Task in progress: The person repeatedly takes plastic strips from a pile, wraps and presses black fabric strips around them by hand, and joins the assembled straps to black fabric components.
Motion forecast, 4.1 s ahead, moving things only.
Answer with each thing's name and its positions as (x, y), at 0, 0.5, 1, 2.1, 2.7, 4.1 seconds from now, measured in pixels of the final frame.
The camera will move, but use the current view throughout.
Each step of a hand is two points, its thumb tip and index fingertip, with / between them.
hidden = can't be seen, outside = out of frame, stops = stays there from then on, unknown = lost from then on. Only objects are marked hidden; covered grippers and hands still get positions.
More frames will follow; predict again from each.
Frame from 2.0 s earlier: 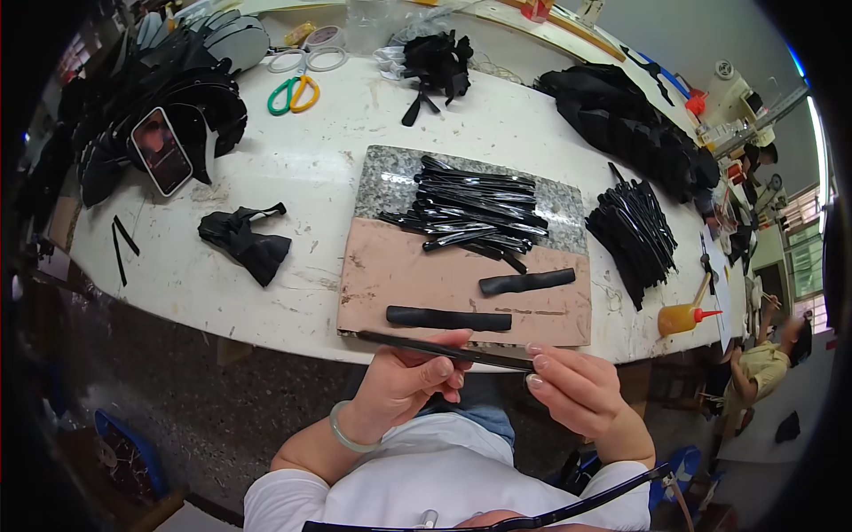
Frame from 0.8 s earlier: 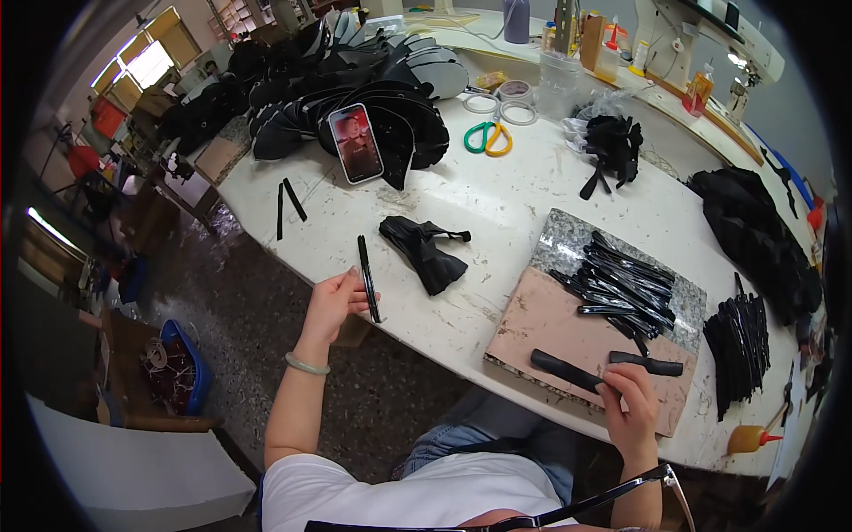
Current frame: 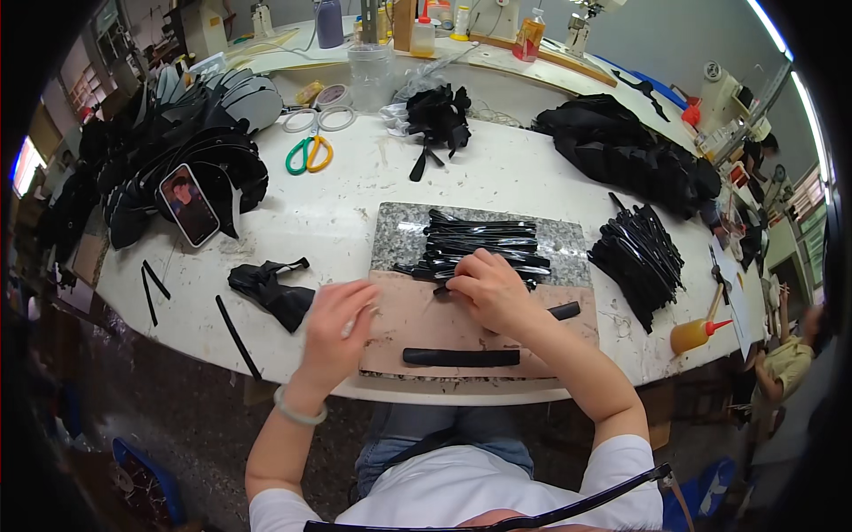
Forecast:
black fabric strip: (554, 314) (554, 314) (554, 314) (554, 314) (554, 314) (505, 343)
glossy black plastic strip: hidden (470, 243) (619, 217) (448, 356) (473, 361) hidden
left hand: (370, 310)/(374, 289) (435, 257)/(436, 241) (435, 259)/(437, 245) (401, 358)/(413, 349) (425, 375)/(447, 363) (446, 366)/(466, 347)
right hand: (458, 298)/(452, 287) (456, 251)/(458, 243) (629, 208)/(615, 201) (458, 360)/(468, 368) (506, 369)/(523, 373) (502, 269)/(502, 259)

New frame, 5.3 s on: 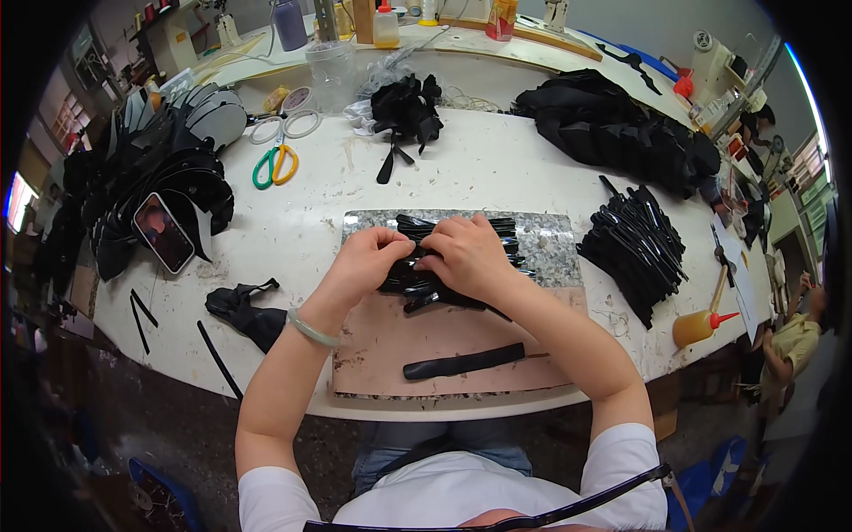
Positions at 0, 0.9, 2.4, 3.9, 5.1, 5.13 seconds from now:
black fabric strip: (465, 362) (452, 368) (486, 358) hidden hidden hidden
glossy black plastic strip: (439, 247) (452, 368) (486, 356) hidden hidden hidden
left hand: (412, 245)/(408, 249) (396, 345)/(398, 326) (432, 382)/(468, 363) (223, 296)/(218, 277) (347, 390)/(355, 374) (349, 392)/(357, 375)
right hand: (425, 262)/(429, 251) (453, 373)/(464, 377) (544, 340)/(556, 319) (237, 305)/(241, 288) (359, 380)/(357, 363) (364, 384)/(361, 365)

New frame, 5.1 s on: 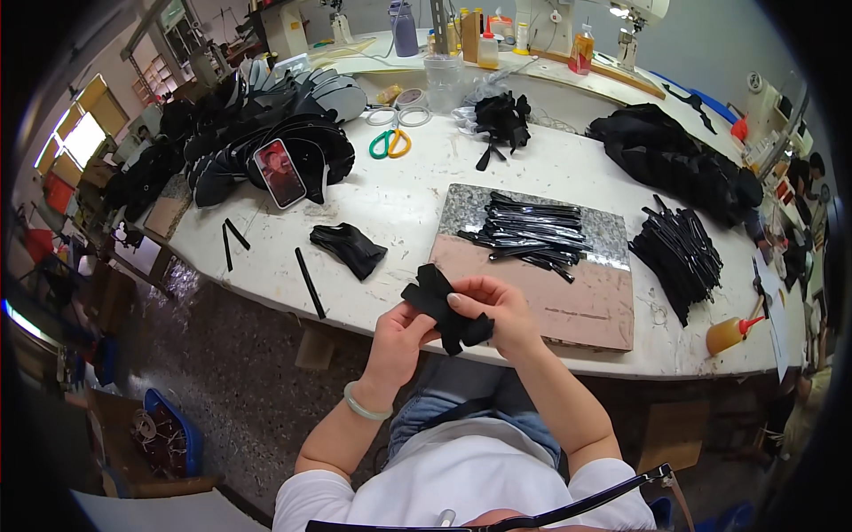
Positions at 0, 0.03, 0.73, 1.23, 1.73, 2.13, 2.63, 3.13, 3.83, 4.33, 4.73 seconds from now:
curled black fabric strip: (453, 317) (454, 319) (524, 314) (645, 298) (582, 293) stops
black fabric strip: (429, 299) (430, 302) (444, 342) (385, 338) (433, 347) (443, 356) (460, 368) (457, 374) (446, 359) (448, 382) (469, 342)
left hand: (432, 311)/(442, 300) (433, 314)/(442, 302) (438, 359)/(438, 345) (377, 326)/(391, 328) (426, 332)/(435, 319) (432, 338)/(438, 323) (453, 369)/(444, 329) (438, 353)/(443, 345) (437, 358)/(437, 345) (451, 376)/(457, 358) (468, 344)/(481, 330)
right hand: (448, 300)/(446, 291) (451, 304)/(449, 292) (543, 302)/(551, 283) (660, 295)/(682, 288) (582, 322)/(577, 308) (472, 383)/(474, 369) (480, 375)/(483, 363) (460, 395)/(459, 368) (493, 413)/(485, 364) (454, 402)/(441, 375) (537, 350)/(535, 332)

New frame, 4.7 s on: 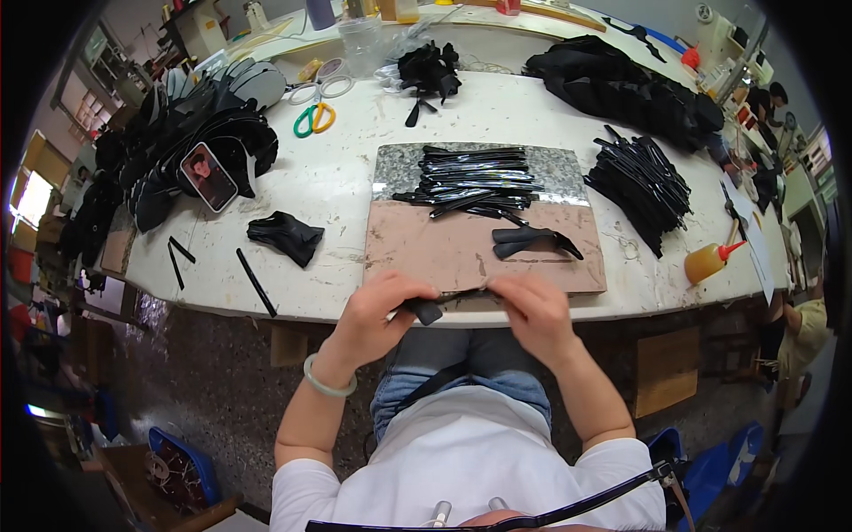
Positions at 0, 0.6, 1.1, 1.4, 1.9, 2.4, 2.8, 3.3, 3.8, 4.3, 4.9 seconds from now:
black fabric strip: (419, 309) (354, 278) (452, 330) (456, 295) (464, 313) (467, 337) (468, 338) (472, 345) (476, 341) (479, 277) (465, 284)
black fabric strip: (463, 293) (457, 262) (464, 257) stops
left hand: (419, 310)/(429, 293) (350, 273)/(361, 256) (436, 306)/(436, 289) (421, 298)/(428, 282) (416, 327)/(427, 301) (466, 345)/(475, 332) (468, 351)/(475, 342) (463, 354)/(467, 354) (461, 345)/(462, 337) (438, 278)/(441, 267) (425, 195)/(427, 178)
right hand: (498, 304)/(490, 285) (523, 282)/(501, 260) (461, 346)/(458, 302) (501, 306)/(493, 290) (518, 292)/(512, 281) (490, 338)/(479, 319) (491, 342)/(481, 327) (499, 348)/(492, 335) (494, 337)/(490, 325) (520, 261)/(525, 252) (454, 182)/(459, 170)

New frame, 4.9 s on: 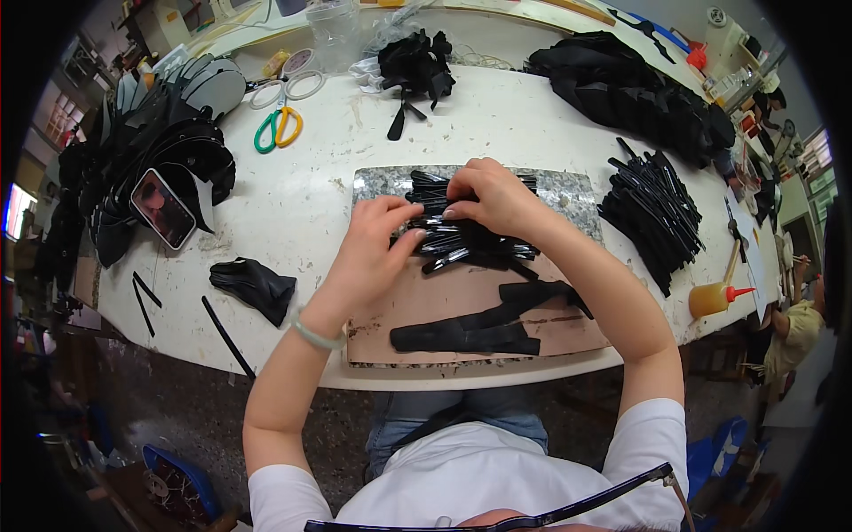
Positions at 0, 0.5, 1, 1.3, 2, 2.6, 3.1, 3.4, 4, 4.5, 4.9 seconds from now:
black fabric strip: (462, 338) (462, 338) (462, 338) (462, 338) (462, 338) (450, 339) (451, 338) (472, 341) (497, 344) stops
glossy black plastic strip: hidden hidden hidden (473, 191) (603, 168) (446, 344) (444, 341) (468, 339) (499, 335) (504, 336) (506, 352)
left hand: (416, 238)/(419, 215) (418, 216)/(410, 205) (427, 214)/(420, 200) (431, 220)/(424, 208) (421, 221)/(417, 208) (386, 335)/(391, 322) (403, 341)/(408, 329) (413, 359)/(437, 345) (470, 370)/(481, 339) (482, 374)/(491, 337) (484, 359)/(488, 337)
right hand: (449, 215)/(456, 198) (449, 217)/(457, 199) (452, 212)/(462, 201) (464, 207)/(474, 197) (613, 192)/(601, 183) (450, 350)/(463, 351) (456, 344)/(468, 347) (499, 344)/(512, 348) (524, 342)/(533, 351) (524, 354)/(531, 349) (533, 370)/(540, 360)

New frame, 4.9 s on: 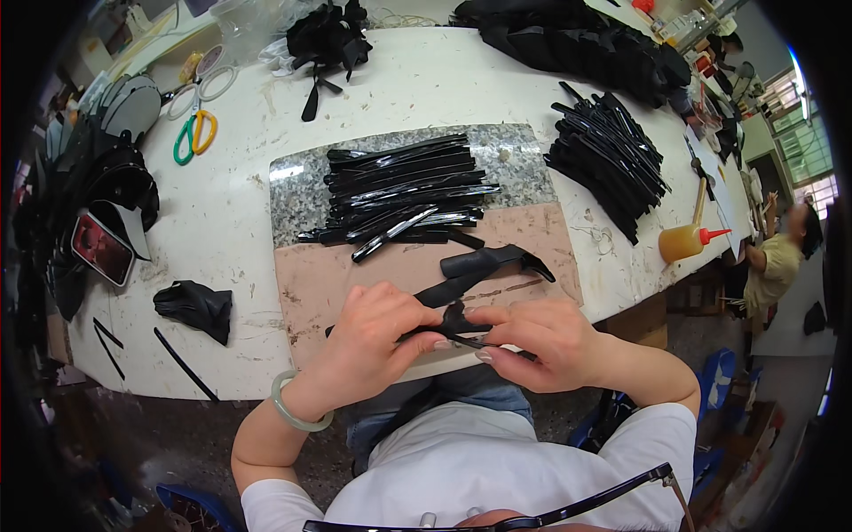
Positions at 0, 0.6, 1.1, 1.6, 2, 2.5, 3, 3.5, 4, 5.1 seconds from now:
black fabric strip: (429, 297) (429, 297) (429, 297) (429, 297) (429, 297) (429, 297) (429, 297) (429, 297) (381, 325) (421, 305)
glossy black plastic strip: hidden hidden hidden hidden hidden hidden (378, 171) (591, 174) (372, 334) (417, 308)
left hand: (435, 346)/(435, 322) (448, 367)/(455, 347) (450, 360)/(449, 353) (380, 351)/(388, 329) (340, 284)/(341, 256) (343, 206)/(348, 191) (356, 198)/(353, 174) (344, 212)/(352, 191) (322, 343)/(321, 330) (387, 345)/(397, 315)
right hand: (491, 353)/(496, 341) (487, 348)/(487, 332) (507, 341)/(488, 303) (664, 166)/(668, 156) (392, 208)/(389, 195) (375, 206)/(378, 192) (387, 167)/(388, 166) (589, 139)/(569, 140) (370, 337)/(385, 333) (430, 304)/(445, 304)

